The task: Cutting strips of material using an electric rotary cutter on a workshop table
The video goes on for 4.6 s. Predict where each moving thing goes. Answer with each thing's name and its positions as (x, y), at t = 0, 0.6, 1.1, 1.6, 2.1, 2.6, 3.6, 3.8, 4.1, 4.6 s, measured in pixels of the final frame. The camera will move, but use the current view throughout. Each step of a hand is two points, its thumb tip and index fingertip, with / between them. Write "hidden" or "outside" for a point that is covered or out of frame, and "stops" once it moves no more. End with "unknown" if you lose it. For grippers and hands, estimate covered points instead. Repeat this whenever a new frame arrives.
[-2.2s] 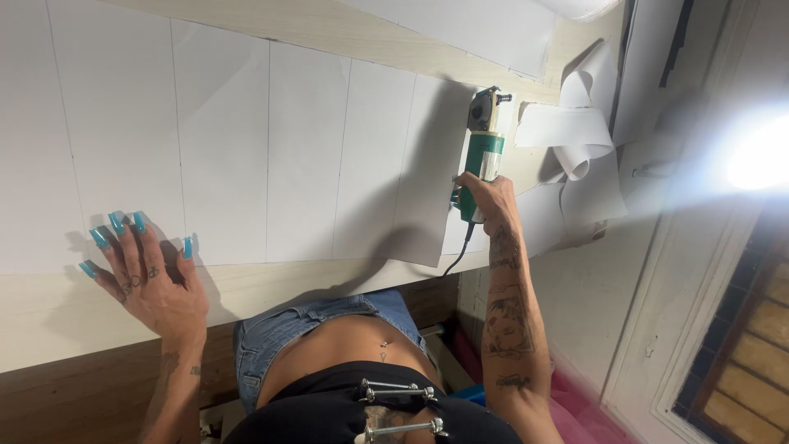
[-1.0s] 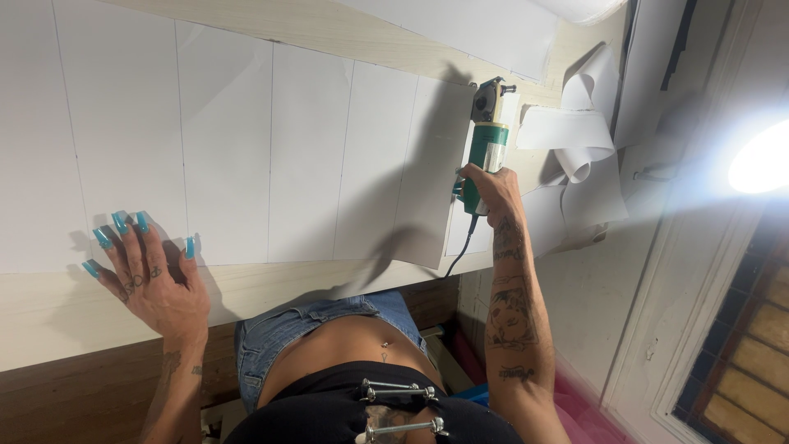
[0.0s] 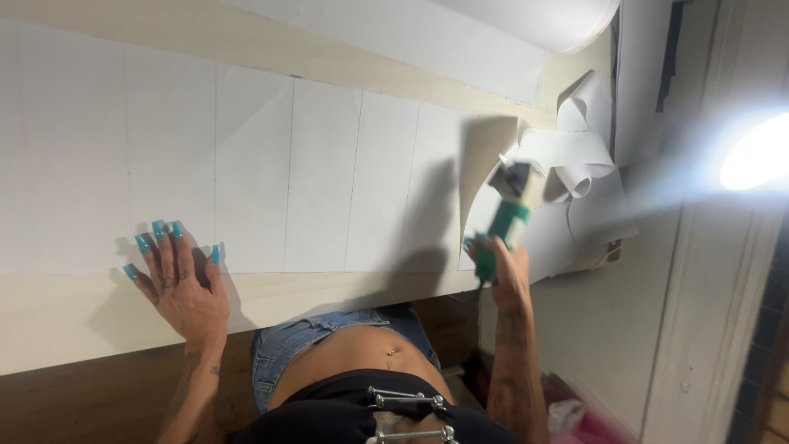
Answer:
green electric rotary cutter: (508, 220) outside outside (425, 346) (408, 323) (410, 324) (406, 329) (407, 329) (407, 327) (406, 322)
left hand: (207, 258)/(180, 236) (468, 260)/(486, 232) (444, 255)/(445, 228) (232, 288)/(217, 256) (298, 271)/(310, 241) (305, 274)/(322, 247) (301, 273)/(317, 246) stops
right hand: (484, 241)/(481, 237) outside outside (410, 380)/(422, 364) (385, 353)/(405, 338) (392, 349)/(404, 345) (385, 351)/(395, 356) (389, 356)/(398, 358) (391, 353)/(399, 355) (390, 347)/(400, 350)

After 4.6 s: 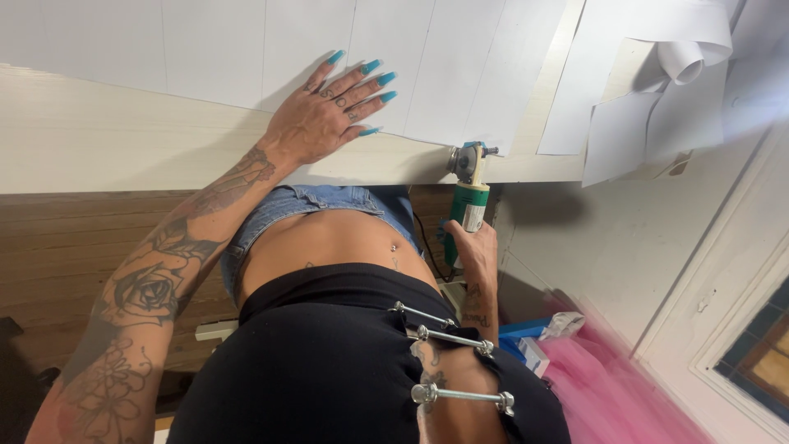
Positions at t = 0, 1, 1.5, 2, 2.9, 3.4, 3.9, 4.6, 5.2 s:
green electric rotary cutter: (469, 203) (470, 198) (471, 197) (474, 190) (478, 178) (482, 167) (485, 160) (488, 148) (488, 141)
right hand: (449, 226)/(457, 231) (449, 220)/(458, 227) (448, 219)/(456, 227) (450, 212)/(458, 218) (455, 200)/(461, 207) (457, 193)/(462, 198) (461, 186)/(468, 191) (463, 172)/(469, 179) (453, 164)/(475, 175)

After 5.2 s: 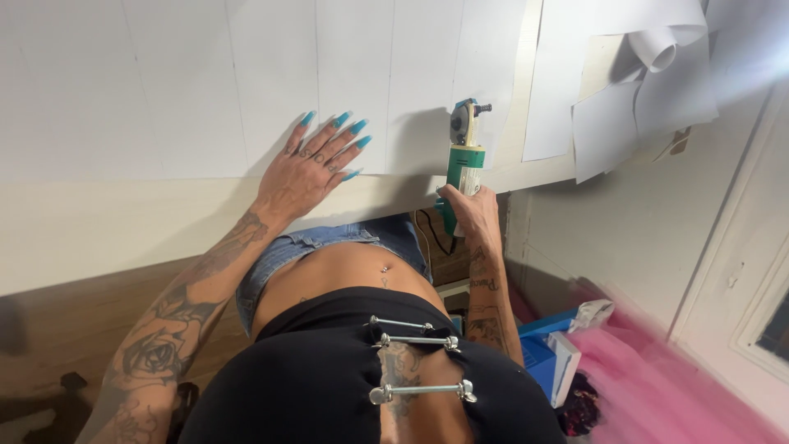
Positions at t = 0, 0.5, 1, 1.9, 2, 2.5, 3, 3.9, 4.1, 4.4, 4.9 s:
green electric rotary cutter: (465, 164) (465, 157) (467, 146) (470, 134) (471, 133) (472, 124) (474, 118) (477, 101) (477, 98) (477, 95) (479, 85)
right hand: (433, 192)/(459, 195) (438, 186)/(461, 190) (439, 177)/(461, 181) (441, 165)/(459, 172) (444, 164)/(460, 172) (446, 157)/(462, 166) (445, 149)/(462, 158) (445, 135)/(458, 145) (445, 133)/(460, 143) (444, 129)/(461, 139) (445, 118)/(463, 130)

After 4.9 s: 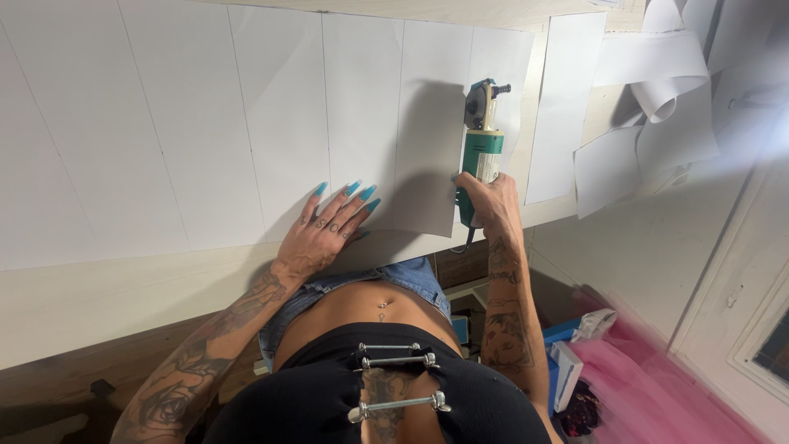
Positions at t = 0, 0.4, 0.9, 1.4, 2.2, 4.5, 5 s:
green electric rotary cutter: (482, 149) (484, 142) (485, 134) (487, 125) (487, 113) hidden hidden
left hand: (365, 228)/(375, 204) (363, 228)/(372, 205) (362, 228)/(371, 205) (360, 228)/(371, 206) (357, 229)/(369, 207) (508, 310)/(537, 290) unknown
right hand: (450, 183)/(468, 188) (452, 177)/(470, 180) (453, 171)/(472, 174) (456, 164)/(475, 166) (459, 151)/(479, 154) unknown

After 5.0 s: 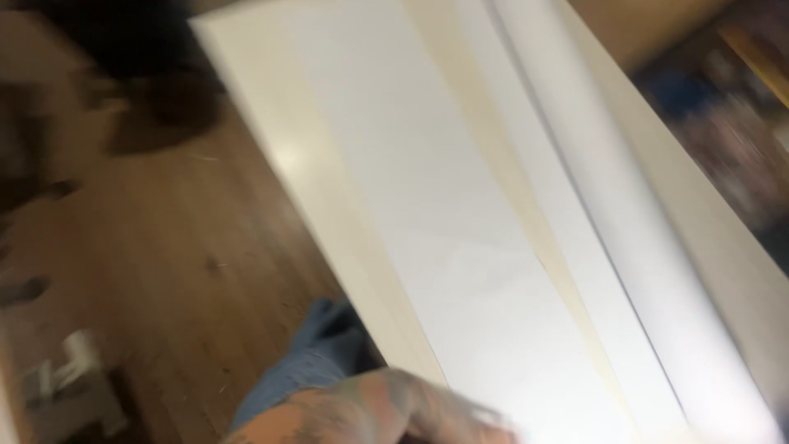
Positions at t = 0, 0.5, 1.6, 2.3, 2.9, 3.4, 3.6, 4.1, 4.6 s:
green electric rotary cutter: hidden hidden (365, 365) (348, 384) (351, 393) (349, 381) (353, 387) (352, 375) (350, 375)
long white sheet with ruled lines: (456, 234) (456, 234) (456, 234) (456, 234) (196, 259) (195, 260) (196, 260) (198, 266) (203, 266)
white cut strip: hidden (525, 234) (495, 249) stops
white cut strip: hidden (471, 232) (466, 255) stops

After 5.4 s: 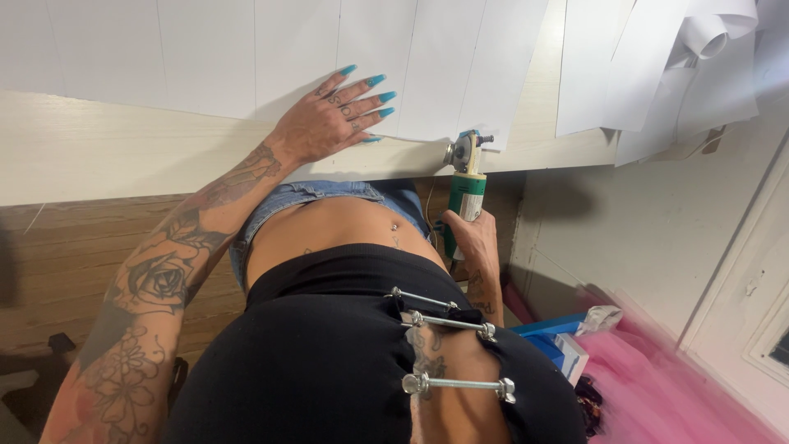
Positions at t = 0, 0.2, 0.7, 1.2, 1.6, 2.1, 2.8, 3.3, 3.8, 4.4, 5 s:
green electric rotary cutter: (466, 194) (466, 192) (468, 185) (470, 180) (471, 169) (473, 161) (475, 149) (477, 138) (480, 125) (484, 109) (487, 99)
right hand: (446, 218)/(454, 223) (446, 216)/(455, 222) (447, 210)/(453, 214) (448, 202)/(455, 208) (449, 195)/(456, 200) (450, 189)/(456, 192) (439, 175)/(453, 183) (441, 164)/(458, 171) (441, 150)/(462, 160) (447, 137)/(459, 148) (452, 126)/(466, 139)

